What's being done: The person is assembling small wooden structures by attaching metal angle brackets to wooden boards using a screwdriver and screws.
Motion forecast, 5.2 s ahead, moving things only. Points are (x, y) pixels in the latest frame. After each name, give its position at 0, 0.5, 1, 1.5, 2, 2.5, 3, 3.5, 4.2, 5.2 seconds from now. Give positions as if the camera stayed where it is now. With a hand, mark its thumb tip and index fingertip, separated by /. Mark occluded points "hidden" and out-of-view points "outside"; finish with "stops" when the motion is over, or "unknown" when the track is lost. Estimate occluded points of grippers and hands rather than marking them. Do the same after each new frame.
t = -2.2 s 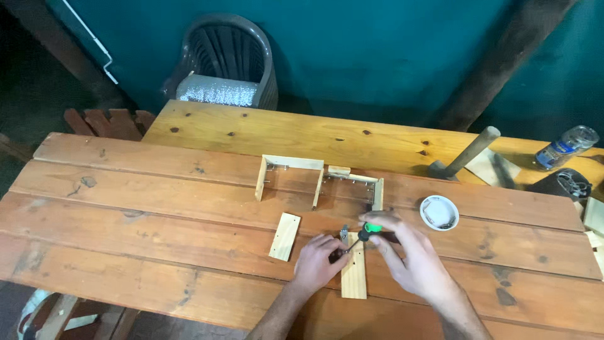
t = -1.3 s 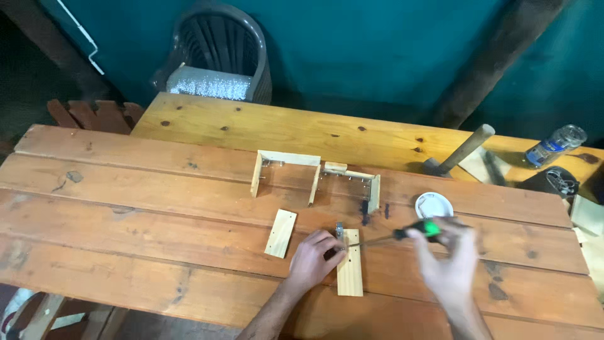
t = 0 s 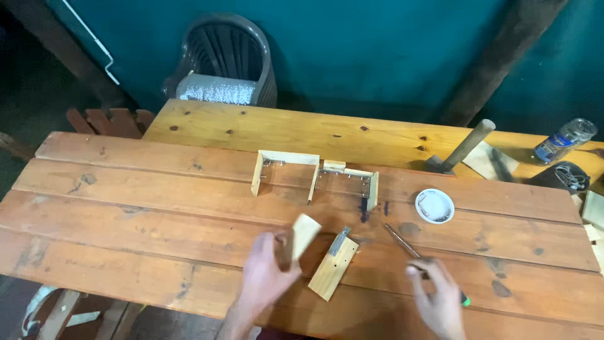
wooden board with metal bracket: (333, 267) (338, 264) (316, 251) (317, 249) (330, 244) (327, 235) (331, 231) (335, 228) stops
short plain wooden board: (299, 241) (390, 258) (377, 263) (354, 260) (349, 261) (340, 269) (341, 268) stops
left hand: (295, 263)/(282, 244) (344, 298)/(324, 254) (306, 269)/(305, 228) (310, 266)/(315, 225) (328, 264)/(335, 225) (331, 271)/(335, 261) (340, 277)/(340, 253) (333, 274)/(341, 250) (333, 268)/(340, 251) (332, 268)/(339, 256)
right hand: (412, 269)/(408, 267) (401, 260)/(407, 246) (384, 280)/(392, 254) (356, 277)/(357, 250) (349, 271)/(363, 263) (347, 272)/(348, 269) (346, 274)/(347, 270) (339, 284)/(343, 273) (335, 291)/(340, 272) (426, 229)/(422, 214)

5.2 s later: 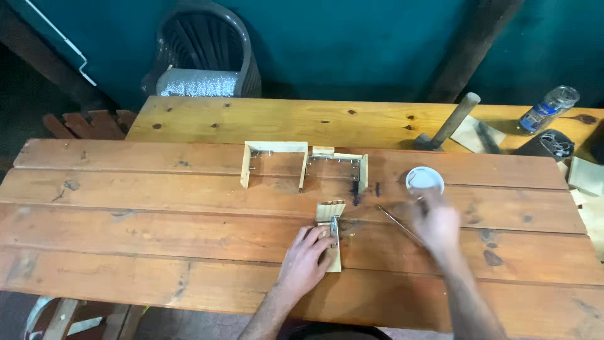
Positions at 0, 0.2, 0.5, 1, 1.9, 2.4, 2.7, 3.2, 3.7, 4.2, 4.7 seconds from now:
black and green screwdriver: (420, 243) (420, 243) (420, 243) (420, 243) (420, 243) (420, 243) (420, 243) (420, 243) (420, 243) (432, 248) (384, 219)
left hand: (328, 253)/(334, 240) (329, 251)/(336, 240) (329, 250)/(336, 240) (328, 251)/(336, 239) (332, 244)/(329, 244) (329, 239)/(328, 236) (331, 232)/(329, 230) stops
right hand: (419, 206)/(414, 192) (435, 179)/(430, 171) (430, 177)/(425, 175) (425, 177)/(425, 178) (337, 230)/(340, 230) (335, 227)/(335, 233) (335, 230)/(337, 228) (336, 242)/(337, 231) (337, 241)/(339, 229) (440, 262)/(442, 258) (393, 227)/(412, 199)

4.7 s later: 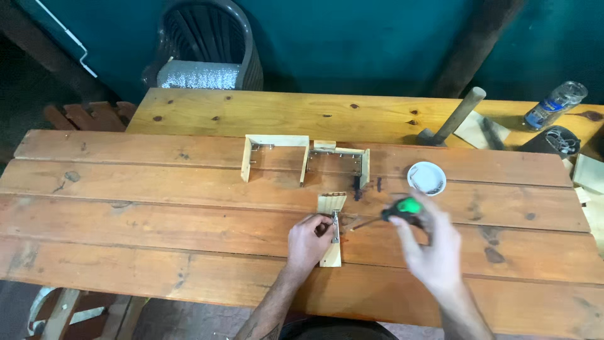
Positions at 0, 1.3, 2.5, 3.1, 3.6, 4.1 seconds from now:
black and green screwdriver: (386, 215) (350, 203) (334, 207) (333, 198) (348, 197) (336, 196)
left hand: (333, 227)/(332, 224) (332, 226)/(331, 224) (334, 228)/(332, 222) (338, 239)/(332, 223) stops
right hand: (395, 223)/(414, 195) (344, 205)/(348, 182) (343, 211)/(333, 195) (342, 213)/(340, 194) (343, 205)/(353, 186) (349, 204)/(339, 194)

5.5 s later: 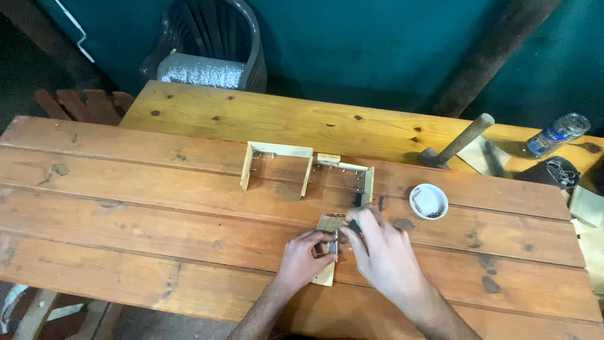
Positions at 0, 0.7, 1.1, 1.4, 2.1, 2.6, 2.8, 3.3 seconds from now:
black and green screwdriver: (348, 229) (457, 269) (437, 272) (414, 280) stops
right hand: (346, 230)/(351, 223) (452, 257)/(466, 247) (435, 281)/(442, 274) (438, 225)/(439, 226) (432, 203)/(428, 203) (337, 261)/(332, 260) (335, 258)/(333, 255) (333, 258)/(334, 254)

